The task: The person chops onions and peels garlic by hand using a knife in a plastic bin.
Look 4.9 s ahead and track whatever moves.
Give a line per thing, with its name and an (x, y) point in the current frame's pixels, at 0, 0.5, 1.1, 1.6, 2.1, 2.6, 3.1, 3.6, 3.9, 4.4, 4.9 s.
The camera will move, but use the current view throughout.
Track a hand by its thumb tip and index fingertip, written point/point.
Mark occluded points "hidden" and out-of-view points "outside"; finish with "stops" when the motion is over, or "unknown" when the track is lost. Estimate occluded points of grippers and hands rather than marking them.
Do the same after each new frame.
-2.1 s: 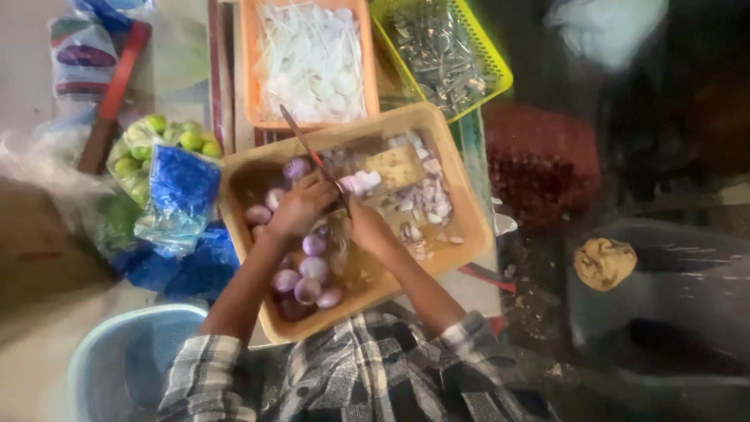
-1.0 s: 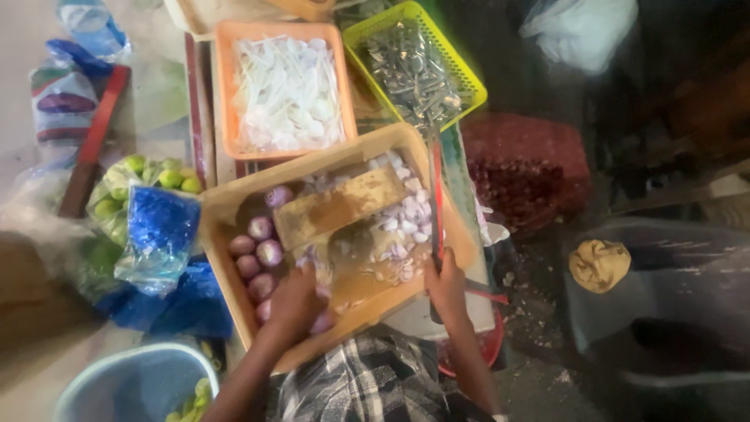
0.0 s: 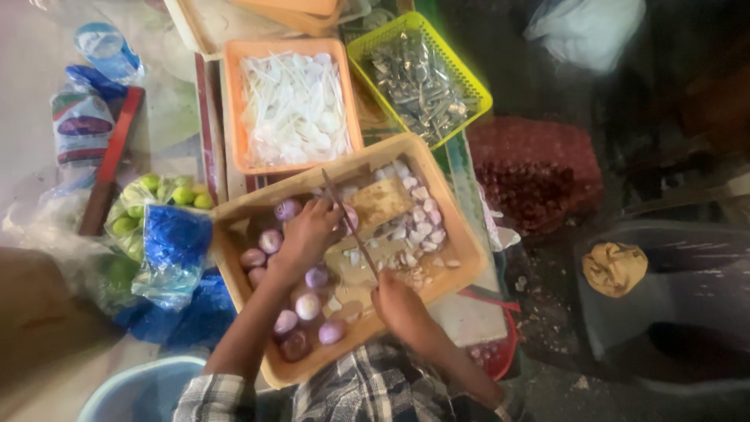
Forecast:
long knife with red and grey blade: (355, 234) (348, 217) (394, 227) (418, 219) (445, 232) (557, 216) (516, 252) (417, 214) (427, 202) (431, 212) (453, 236)
purple onion, later an onion half: (345, 218) (336, 223) (353, 270) (408, 279) (433, 267) (389, 288) (349, 306) stops
pale purple onion half: hidden (366, 212) (366, 212) (366, 212) (366, 212) (366, 212) (379, 231) (398, 265) (409, 268) (418, 274) (384, 253)
left hand: (340, 234)/(339, 216) (344, 239)/(331, 211) (325, 249)/(360, 255) (396, 261)/(422, 268) (415, 273)/(435, 264) (394, 269)/(372, 259) (371, 219)/(374, 217) (364, 233)/(412, 251) (383, 240)/(425, 255) (400, 249)/(427, 257) (444, 272)/(446, 264)
right hand: (377, 286)/(386, 278) (360, 260)/(369, 245) (404, 288)/(403, 283) (425, 294)/(421, 298) (451, 283)/(449, 271) (532, 264)/(531, 272) (488, 307)/(500, 303) (414, 281)/(426, 265) (416, 281)/(416, 274) (427, 280)/(420, 288) (451, 284)/(447, 288)

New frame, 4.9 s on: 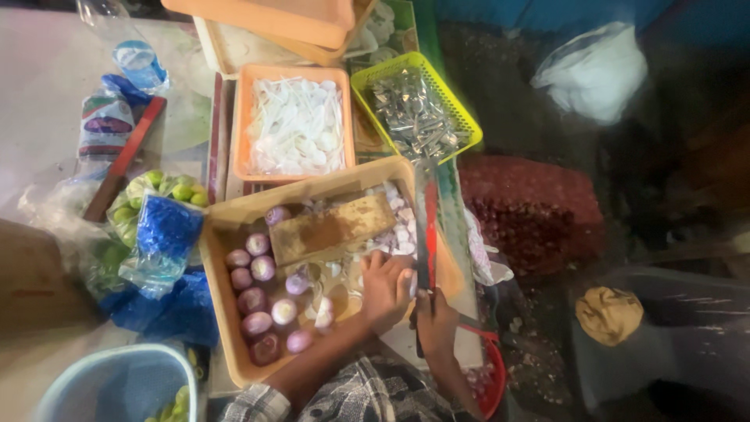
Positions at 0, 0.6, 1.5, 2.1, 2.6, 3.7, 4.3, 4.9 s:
long knife with red and grey blade: (427, 244) (529, 259) hidden hidden hidden (324, 207) (316, 208) (317, 209)
pale purple onion half: (353, 253) (321, 228) (333, 224) (333, 224) (333, 224) (327, 227) stops
left hand: (406, 273)/(412, 267) (338, 228)/(316, 205) (239, 252)/(234, 223) (221, 238)/(223, 208) (249, 255)/(252, 228) (325, 242)/(331, 239) stops
right hand: (420, 291)/(418, 297) (494, 293)/(506, 302) (458, 287)/(471, 278) (456, 289)/(464, 280) (471, 294)/(484, 292) (343, 258)/(350, 234) (341, 259)/(349, 245) (340, 259)/(349, 249)

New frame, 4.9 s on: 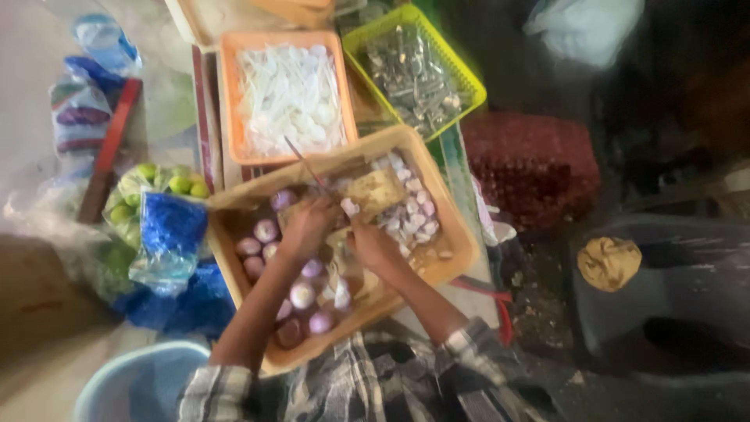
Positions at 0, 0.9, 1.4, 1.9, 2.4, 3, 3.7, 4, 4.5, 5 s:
long knife with red and grey blade: (321, 185) (321, 177) (334, 202) (320, 190) (319, 184) (320, 189) (320, 183) (316, 192) (313, 193) (311, 189)

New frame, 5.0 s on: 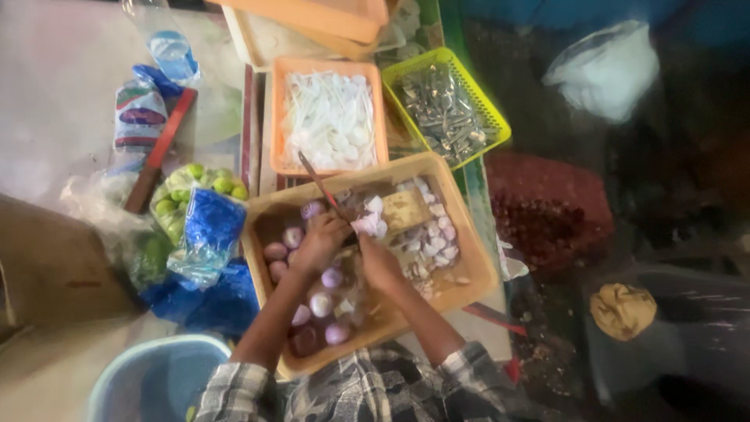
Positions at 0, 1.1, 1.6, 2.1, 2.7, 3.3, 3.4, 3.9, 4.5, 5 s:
long knife with red and grey blade: (330, 199) (374, 203) (364, 201) (358, 189) (354, 196) (350, 196) (351, 197) (353, 187) (348, 197) (348, 189)
purple onion, later an onion half: hidden (364, 213) (366, 226) (368, 226) (362, 229) (363, 228) (364, 230) (362, 224) (359, 218) (361, 213)
left hand: (342, 239)/(351, 228) (356, 225)/(353, 209) (361, 226)/(372, 216) (366, 233)/(371, 224) (358, 232)/(365, 222) (355, 232)/(366, 219) (359, 237)/(363, 230) (362, 236)/(364, 226) stops
right hand: (363, 251)/(364, 237) (388, 256)/(396, 245) (381, 249)/(389, 243) (375, 244)/(383, 238) (376, 248)/(382, 239) (371, 244)/(377, 232) (372, 247)/(379, 237) (369, 247)/(378, 237) (372, 250)/(377, 237) (370, 238)/(372, 235)

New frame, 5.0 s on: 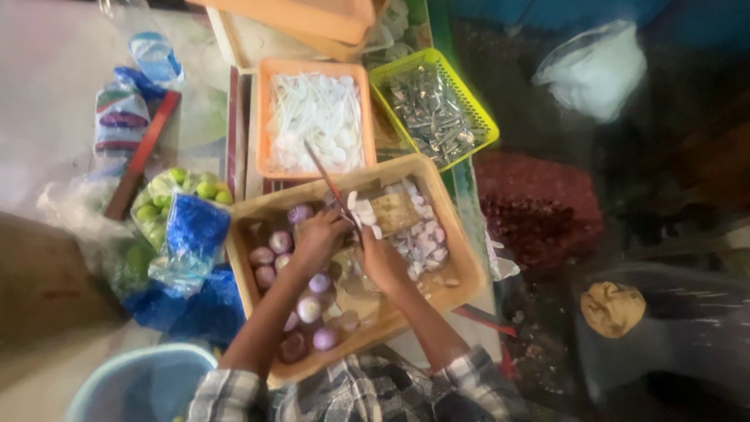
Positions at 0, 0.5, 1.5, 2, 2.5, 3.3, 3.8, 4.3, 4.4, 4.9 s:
long knife with red and grey blade: (336, 196) (336, 197) (330, 202) (330, 207) (330, 200) (329, 203) stops
left hand: (345, 239)/(350, 228) (349, 241)/(351, 233) (340, 233)/(342, 230) (337, 238)/(346, 231) (339, 236)/(347, 229) (339, 237)/(344, 232) (338, 240)/(346, 232) (333, 248)/(347, 231) (331, 246)/(343, 235) (338, 248)/(345, 234)
right hand: (358, 245)/(361, 242) (360, 244)/(363, 237) (357, 255)/(362, 244) (359, 252)/(362, 233) (355, 252)/(362, 239) (359, 253)/(363, 240) (361, 257)/(360, 242) (356, 261)/(361, 249) (355, 262)/(360, 250) (350, 262)/(356, 250)

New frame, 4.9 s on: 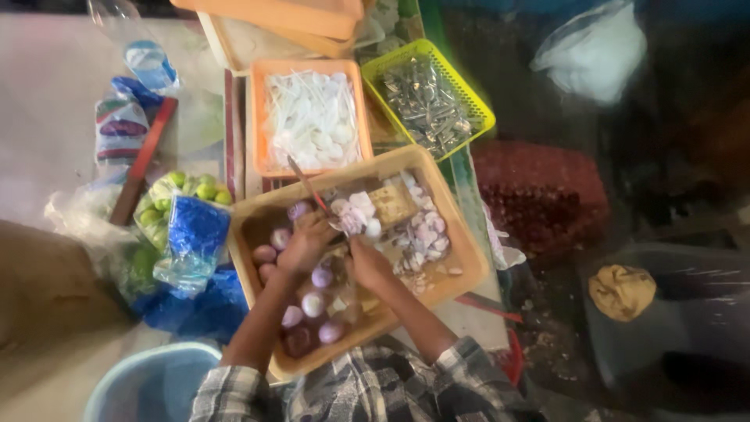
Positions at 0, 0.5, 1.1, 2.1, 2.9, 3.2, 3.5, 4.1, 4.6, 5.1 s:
long knife with red and grey blade: (323, 205) (330, 207) (416, 228) (410, 249) (359, 230) (353, 243) (332, 217) (389, 227) (405, 243) (511, 227)
pinkish purple onion: (292, 315) (292, 315) (292, 315) (282, 328) (342, 225) (332, 223) (333, 232) (409, 290) (465, 306) hidden
heap of onion slices: (357, 212) (358, 213) (401, 248) (401, 248) hidden hidden hidden hidden hidden hidden
left hand: (334, 244)/(340, 230) (326, 245)/(334, 234) (319, 281)/(316, 283) (296, 328)/(286, 299) (335, 236)/(338, 224) (333, 240)/(337, 223) (340, 246)/(337, 225) (360, 255)/(384, 262) (404, 281)/(406, 271) (397, 277)/(381, 269)
right hand: (347, 257)/(353, 245) (350, 257)/(356, 246) (415, 269)/(424, 264) (409, 279)/(409, 286) (381, 282)/(389, 269) (379, 293)/(387, 281) (357, 268)/(365, 259) (403, 290)/(405, 292) (426, 296)/(423, 288) (500, 281)/(513, 271)

